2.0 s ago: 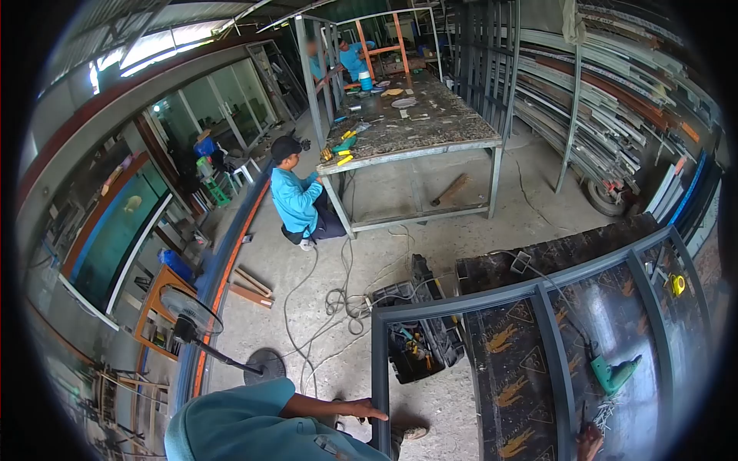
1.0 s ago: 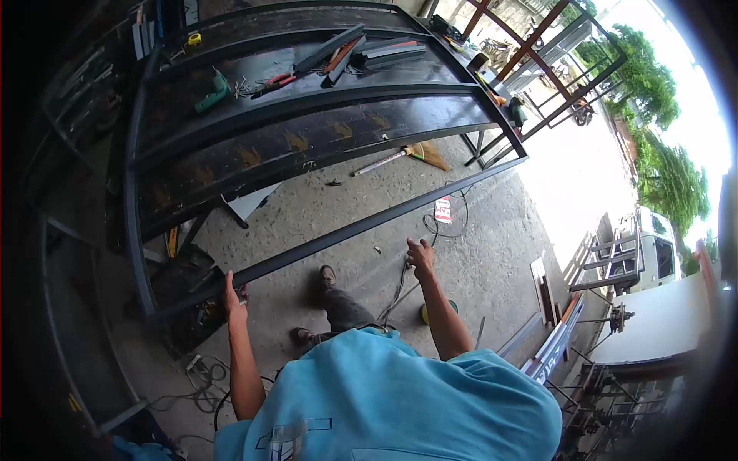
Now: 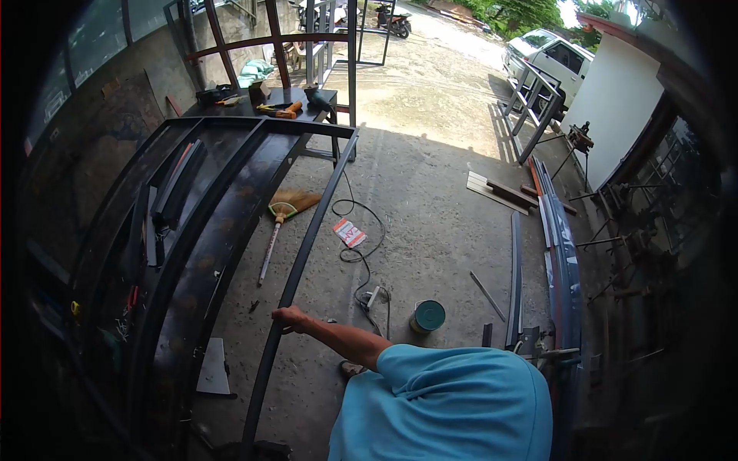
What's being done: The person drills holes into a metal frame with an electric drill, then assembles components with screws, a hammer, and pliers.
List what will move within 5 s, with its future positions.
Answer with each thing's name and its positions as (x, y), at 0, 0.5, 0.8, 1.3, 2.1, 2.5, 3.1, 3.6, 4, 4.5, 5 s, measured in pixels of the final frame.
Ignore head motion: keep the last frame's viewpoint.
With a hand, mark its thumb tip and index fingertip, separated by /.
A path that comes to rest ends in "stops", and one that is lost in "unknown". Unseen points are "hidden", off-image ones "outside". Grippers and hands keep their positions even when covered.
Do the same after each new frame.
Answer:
large dark grey metal frame: (184, 248) (184, 272) (174, 279) (161, 331) (170, 339) (177, 322) (179, 333) (180, 343) (183, 350) (189, 348) (190, 347)
right hand: (273, 313)/(274, 318) (290, 320)/(290, 324) (292, 316)/(291, 321) (291, 320)/(307, 325) (175, 287)/(165, 283) (171, 288)/(174, 287) (172, 295)/(175, 295) (181, 295)/(183, 294) (185, 297)/(187, 295) (199, 300)/(194, 299) (331, 316)/(345, 304)

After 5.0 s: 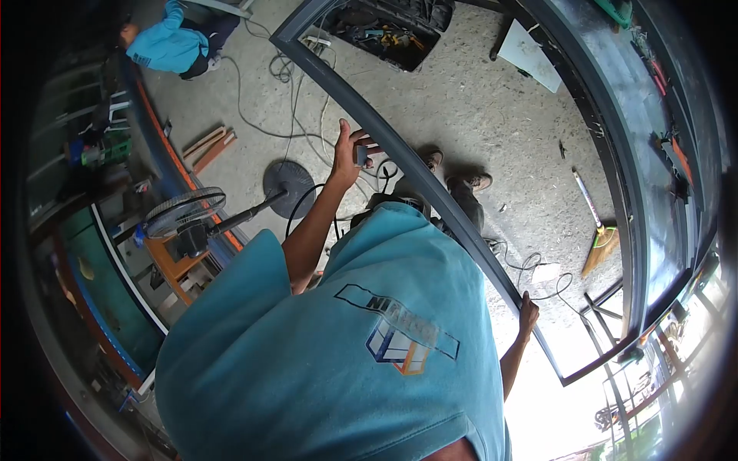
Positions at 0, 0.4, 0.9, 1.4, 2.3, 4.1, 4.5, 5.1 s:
large dark grey metal frame: (600, 115) (615, 147) (634, 169) stops
small grey metal bracket: (361, 154) (354, 138) (352, 170) (413, 204) (468, 288) hidden hidden (653, 172)
left hand: (343, 120)/(375, 131) (348, 106)/(364, 120) (367, 158)/(367, 152) (414, 214)/(419, 200) (463, 294)/(466, 284) unknown
right hand: (527, 289)/(523, 301) (523, 285)/(521, 300) (478, 331)/(473, 327) (412, 305)/(408, 304) (424, 294)/(425, 288) unknown

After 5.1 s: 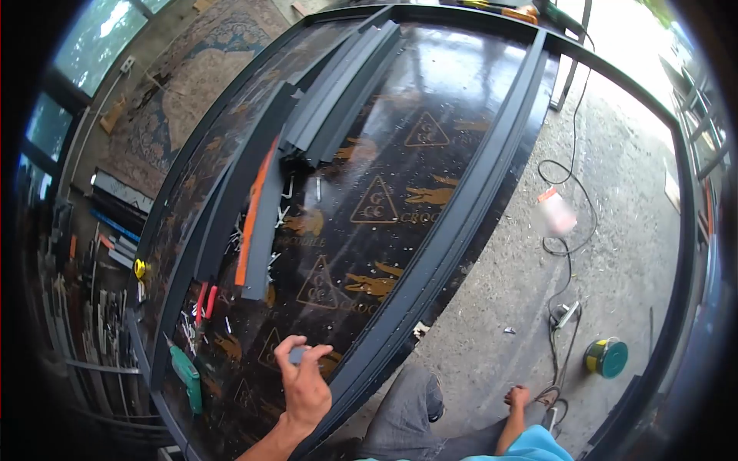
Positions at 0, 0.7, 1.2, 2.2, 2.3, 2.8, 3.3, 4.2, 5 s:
small grey metal bracket: (300, 355) (250, 396) hidden hidden hidden (190, 108) hidden hidden hidden
bundle of grey and orange metal strips: (254, 202) (254, 202) (252, 197) (268, 190) (269, 195) (264, 62) outside outside outside
bundle of dark grey metal profiles: (340, 92) (340, 92) (340, 92) (340, 92) (340, 92) (340, 92) (340, 92) (347, 87) (368, 41)
left hand: (314, 360)/(326, 348) (263, 400)/(250, 386) (204, 221)/(199, 222) (238, 199)/(242, 204) (238, 198)/(247, 205) (192, 87)/(211, 107) (349, 126)/(357, 143) (279, 140)/(291, 171) (286, 98)/(290, 117)
right hand: (512, 388)/(514, 385) (444, 365)/(454, 362) (311, 202)/(322, 201) (255, 191)/(268, 202) (263, 199)/(273, 206) (260, 28)/(263, 46) outside (358, 22)/(371, 34) outside/(403, 6)

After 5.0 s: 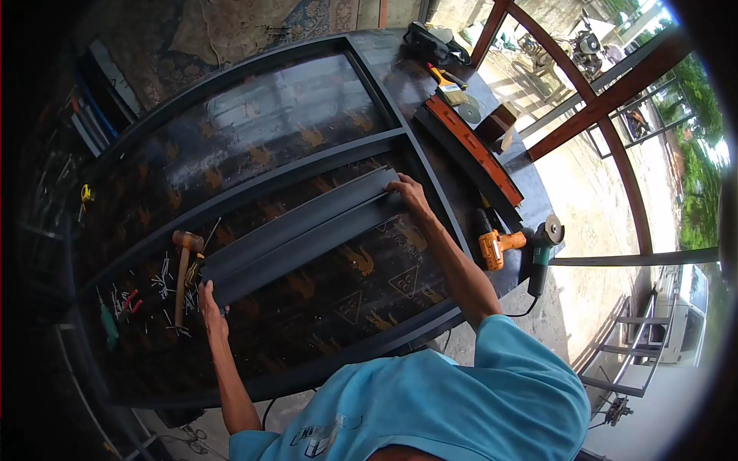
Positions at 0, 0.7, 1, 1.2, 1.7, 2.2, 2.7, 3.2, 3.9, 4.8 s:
green corded electric drill: (108, 325) (108, 325) (108, 325) (108, 325) (108, 325) (108, 325) (108, 325) (108, 325) (108, 325) (109, 377)
small grey metal bracket: hidden hidden hidden hidden hidden (277, 460) outside outside (171, 442) (129, 421)
bundle of dark grey metal profiles: (302, 236) (495, 143) (489, 151) (485, 155) (487, 152) (487, 152) hidden hidden hidden hidden
left hand: (206, 282)/(209, 279) (450, 78)/(441, 82) (454, 92)/(437, 95) (456, 97)/(441, 103) (371, 182)/(372, 184) outside outside outside (167, 439)/(168, 438) (129, 421)/(126, 420)
right hand: (392, 186)/(391, 178) (550, 191)/(541, 197) (530, 209)/(531, 206) (534, 206)/(525, 210) (542, 203)/(561, 192) (309, 393)/(299, 381) (227, 430)/(220, 422) (156, 439)/(154, 435) (122, 351)/(126, 348) (111, 374)/(113, 370)

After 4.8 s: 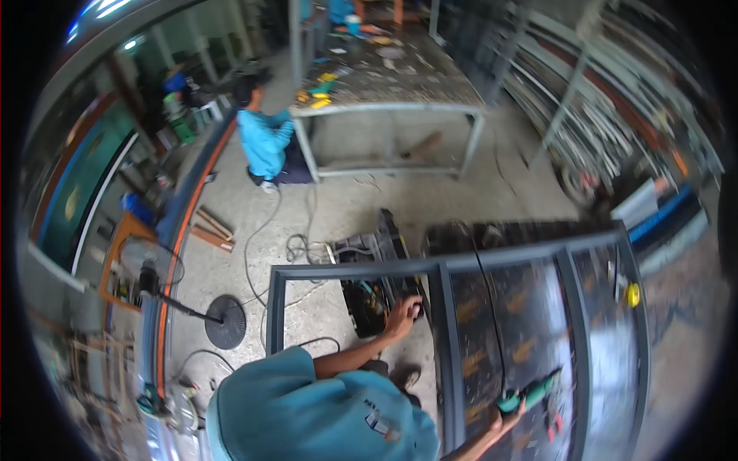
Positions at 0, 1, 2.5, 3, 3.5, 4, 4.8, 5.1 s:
green corded electric drill: (525, 395) hidden hidden hidden hidden outside outside outside
small grey metal bracket: (415, 309) (389, 266) hidden (320, 206) (279, 205) (345, 319) (487, 430) (484, 432)
left hand: (416, 308)/(416, 299) (396, 256)/(407, 269) unknown

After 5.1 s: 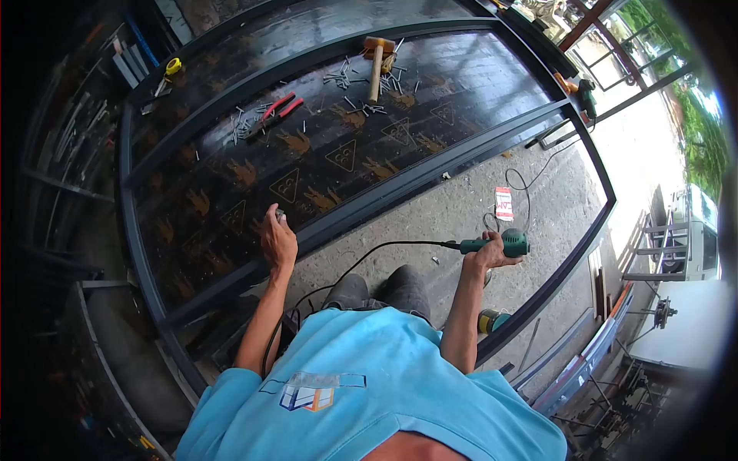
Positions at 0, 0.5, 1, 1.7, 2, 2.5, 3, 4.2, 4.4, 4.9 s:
green corded electric drill: (504, 243) (412, 213) (377, 211) (380, 225) (381, 231) (360, 289) (360, 289) hidden hidden hidden
small grey metal bracket: (280, 214) (277, 218) (292, 227) (287, 236) (291, 239) (322, 251) (327, 240) hidden hidden (313, 249)
left hand: (281, 216)/(274, 204) (280, 219)/(271, 205) (292, 230)/(293, 222) (297, 233)/(281, 231) (300, 235)/(285, 238) (325, 242)/(318, 254) (298, 243)/(291, 239) (297, 243)/(289, 239) (285, 238)/(278, 236) (297, 245)/(291, 240)
right hand: (490, 236)/(519, 251) (400, 219)/(423, 213) (373, 220)/(384, 205) (387, 225)/(378, 222) (378, 232)/(377, 233) (338, 263)/(335, 249) (334, 239)/(329, 231) (313, 248)/(306, 236) (314, 256)/(307, 247) (317, 247)/(314, 245)

